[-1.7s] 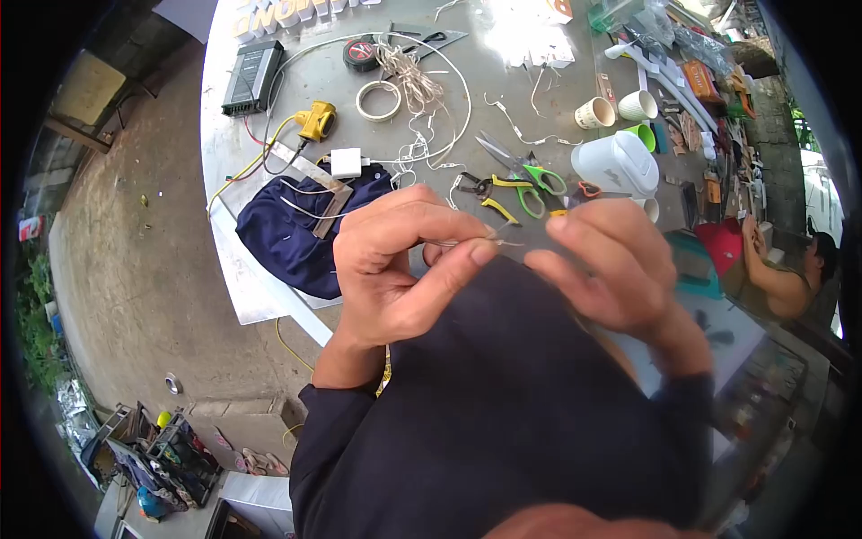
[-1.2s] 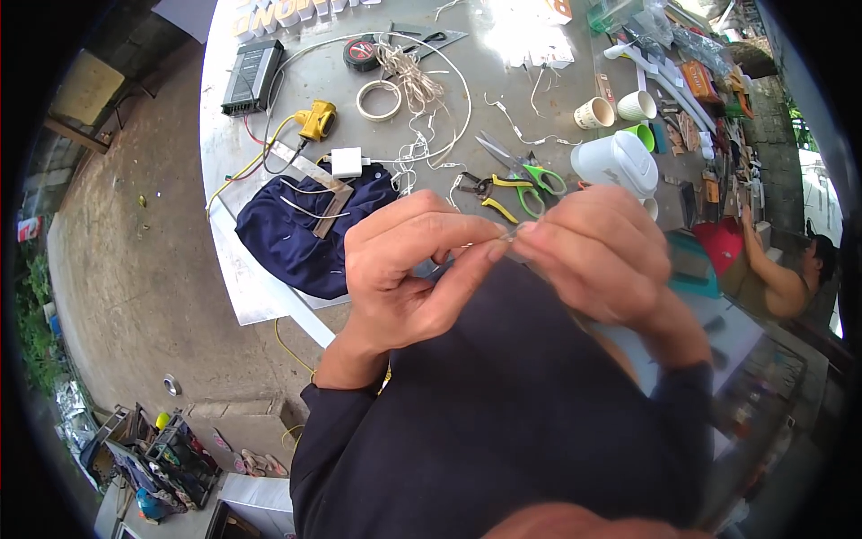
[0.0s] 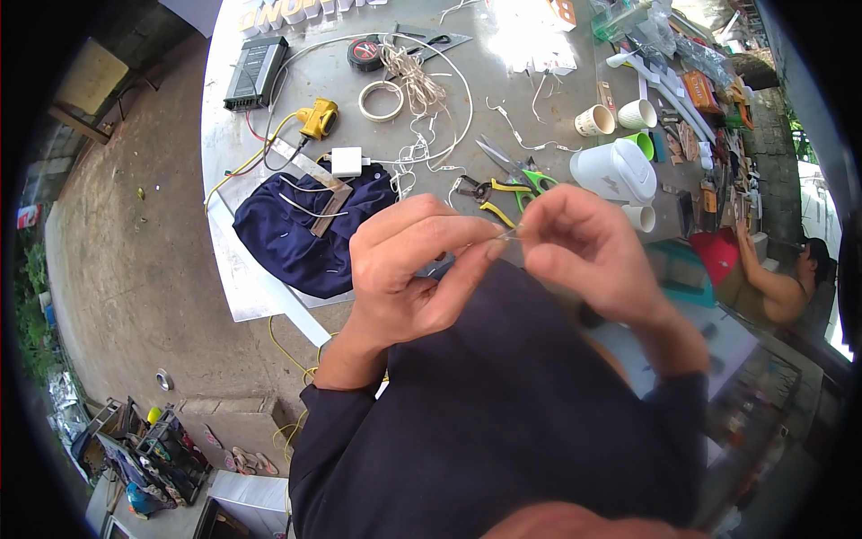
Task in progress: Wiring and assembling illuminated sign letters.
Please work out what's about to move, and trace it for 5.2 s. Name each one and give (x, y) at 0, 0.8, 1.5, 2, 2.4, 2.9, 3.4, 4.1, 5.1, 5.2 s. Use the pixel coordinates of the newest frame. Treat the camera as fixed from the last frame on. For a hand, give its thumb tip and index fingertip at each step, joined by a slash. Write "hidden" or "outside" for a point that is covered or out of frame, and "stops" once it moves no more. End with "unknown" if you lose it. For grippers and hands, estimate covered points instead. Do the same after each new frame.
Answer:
short white two-strand wire: (501, 239) (500, 246) (481, 285) (522, 252) (470, 277) (518, 256) (466, 273) (461, 268) (466, 263) (473, 268)
left hand: (487, 240)/(492, 230) (487, 253)/(493, 236) (497, 308)/(499, 301) (485, 255)/(513, 243) (493, 294)/(497, 286) (485, 257)/(497, 251) (492, 288)/(491, 285) (491, 285)/(489, 283) (492, 279)/(489, 275) (499, 283)/(497, 281)
right hand: (523, 251)/(516, 242) (536, 249)/(535, 224) (544, 286)/(531, 278) (543, 268)/(549, 272) (538, 287)/(521, 282) (534, 269)/(525, 254) (540, 283)/(527, 271) (535, 272)/(523, 264) (534, 268)/(527, 253) (535, 278)/(528, 270)

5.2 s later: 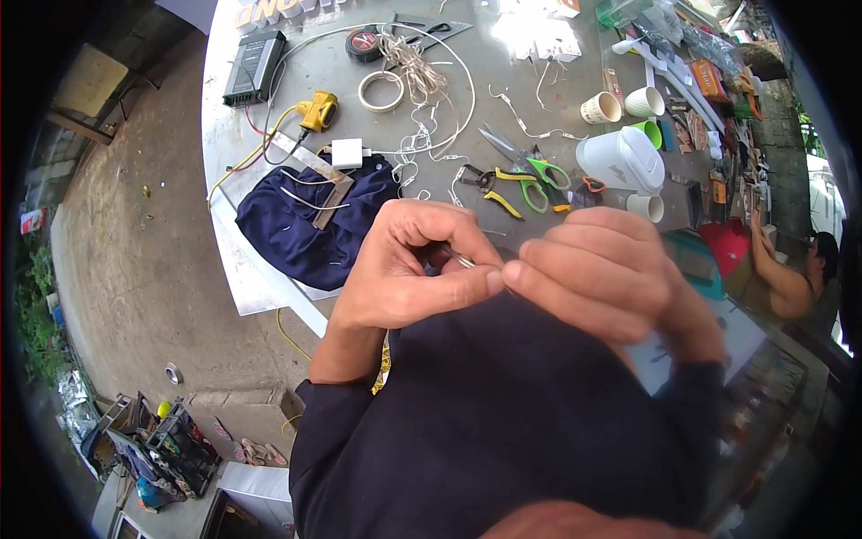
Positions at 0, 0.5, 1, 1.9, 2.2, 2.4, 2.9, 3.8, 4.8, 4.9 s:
short white two-strand wire: (467, 263) (510, 229) (481, 183) (529, 225) (509, 215) (485, 213) (501, 179) (575, 138) (479, 7) outside
left hand: (495, 279)/(493, 277) (485, 231)/(496, 225) (467, 178)/(495, 162) (463, 176)/(491, 185) (437, 190)/(474, 213) (448, 193)/(480, 213) (511, 203)/(509, 185) (566, 110)/(562, 121) (419, 276)/(417, 281) (418, 305)/(416, 310)
right hand: (534, 273)/(524, 266) (522, 230)/(527, 234) (498, 245)/(503, 204) (530, 219)/(513, 223) (505, 220)/(493, 233) (474, 253)/(478, 253) (499, 232)/(500, 212) (601, 140)/(582, 140) (480, 14)/(483, 10) outside

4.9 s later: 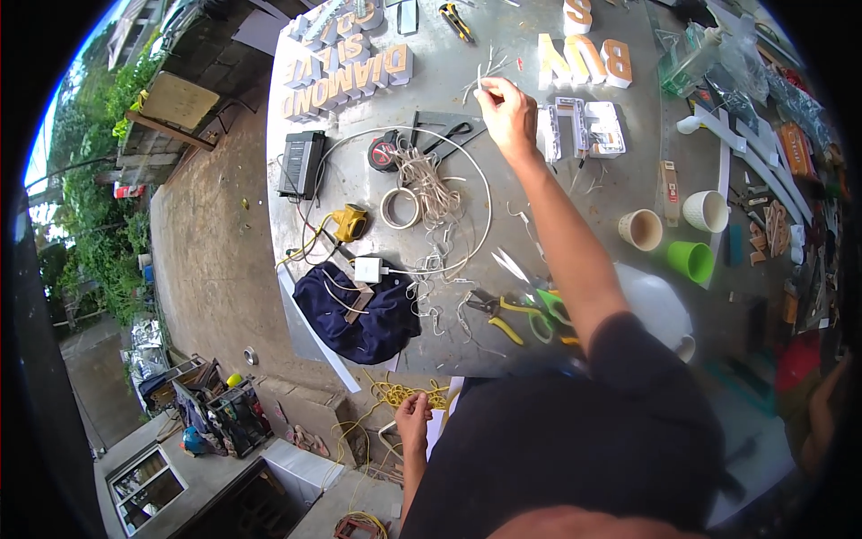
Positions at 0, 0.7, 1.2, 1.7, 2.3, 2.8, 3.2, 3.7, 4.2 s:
white wire piece: (345, 306) (345, 306) (345, 306) (340, 306) (352, 346) (394, 414) (364, 413) (347, 418) (347, 430)
left hand: (423, 393)/(425, 394) (419, 382)/(417, 382) (350, 288)/(346, 295) (340, 292)/(341, 295) (354, 326)/(360, 320) (429, 382)/(429, 377) (389, 391)/(386, 386) (380, 400)/(380, 397) (376, 404)/(379, 403)
right hand: (478, 91)/(485, 83) (489, 280)/(492, 268) (403, 537)/(384, 534) (536, 389)/(540, 378) (503, 352)/(507, 350) (404, 375)/(403, 364) (391, 406)/(395, 397) (382, 412)/(372, 407) (382, 420)/(372, 416)

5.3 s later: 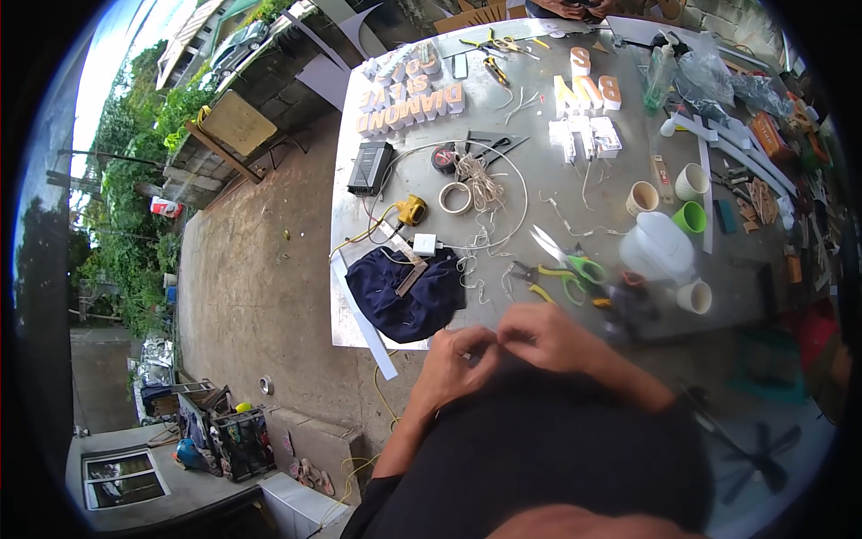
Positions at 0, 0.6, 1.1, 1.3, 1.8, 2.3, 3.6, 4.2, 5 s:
left hand: (493, 348)/(495, 343) (497, 342)/(497, 343) (503, 335)/(502, 335) (507, 336)/(506, 336) (506, 337)/(504, 334) (505, 339)/(505, 341) (540, 320)/(540, 316) (532, 309)/(533, 301) (537, 307)/(538, 306)
right hand: (509, 346)/(507, 338) (518, 344)/(513, 335) (528, 336)/(524, 328) (530, 338)/(528, 331) (527, 340)/(523, 332) (521, 350)/(516, 344) (557, 321)/(559, 312) (558, 305)/(554, 291) (553, 303)/(553, 294)

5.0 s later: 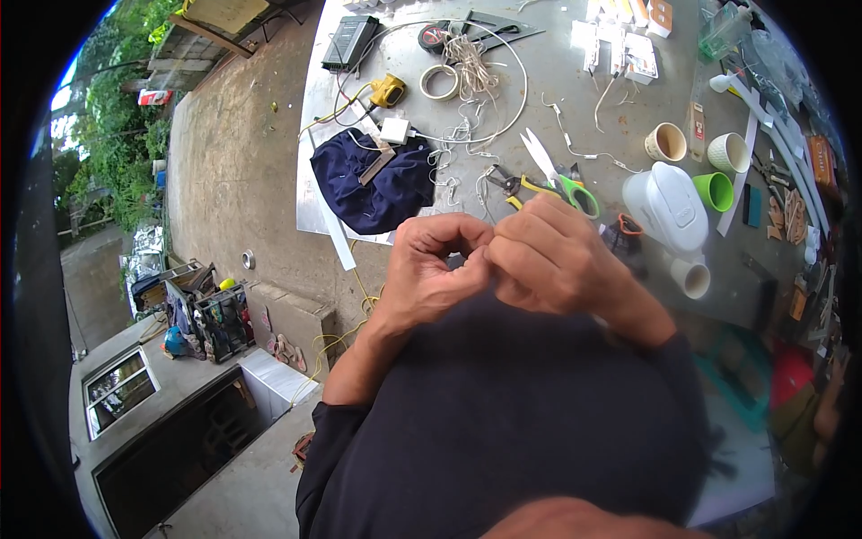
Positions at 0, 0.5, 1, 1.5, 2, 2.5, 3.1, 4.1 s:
white wire piece: hidden hidden (486, 223) (429, 173) (376, 188) (414, 203) (450, 239) (423, 211)
left hand: (488, 251)/(490, 249) (487, 242)/(491, 238) (485, 246)/(484, 229) (457, 256)/(454, 229) (435, 239)/(442, 219) (449, 246)/(454, 238) (450, 256)/(461, 228) (435, 229)/(436, 248)
right hand: (507, 254)/(505, 248) (517, 262)/(512, 238) (513, 247)/(504, 222) (471, 248)/(467, 239) (445, 239)/(438, 226) (450, 251)/(451, 245) (451, 256)/(451, 262) (434, 242)/(435, 231)

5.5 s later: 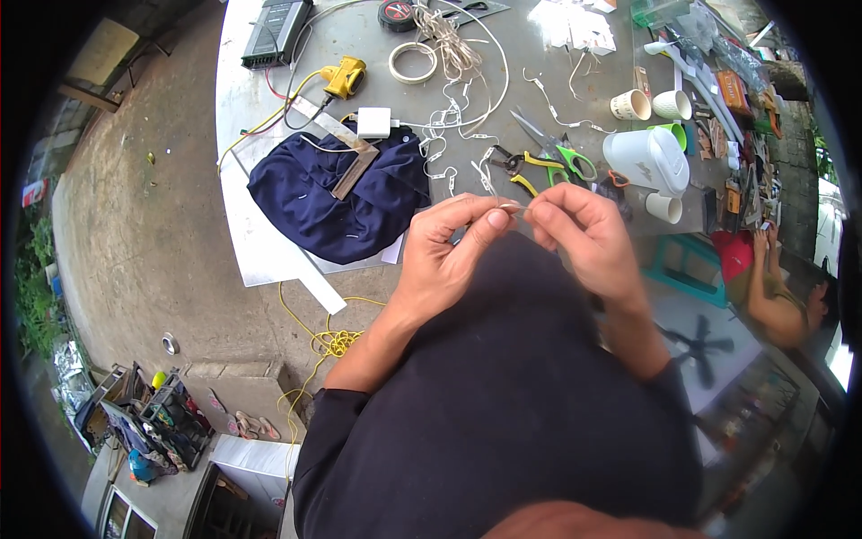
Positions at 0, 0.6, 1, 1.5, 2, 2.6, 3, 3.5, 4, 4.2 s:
white wire piece: (513, 208) (517, 212) (518, 205) (511, 201) (454, 192) (470, 186) (452, 173) (473, 181) (460, 211) (458, 218)
yellow-handled wire stripper: (516, 164) (516, 164) (516, 164) (516, 164) (516, 164) (516, 164) (563, 177) (537, 222) (520, 240) (517, 243)
left hand: (504, 218)/(511, 206) (504, 219)/(514, 224) (513, 211)/(515, 209) (505, 200)/(505, 204) (453, 189)/(461, 187) (467, 187)/(473, 186) (453, 174)/(458, 173) (467, 191)/(476, 181) (451, 221)/(463, 202) (456, 226)/(459, 216)
right hand: (539, 207)/(526, 217) (538, 193)/(535, 204) (537, 189)/(534, 203) (560, 171)/(565, 173) (536, 190)/(552, 172) (528, 191)/(540, 176) (554, 205)/(563, 194) (536, 260)/(560, 233) (529, 279)/(552, 244) (524, 284)/(549, 221)

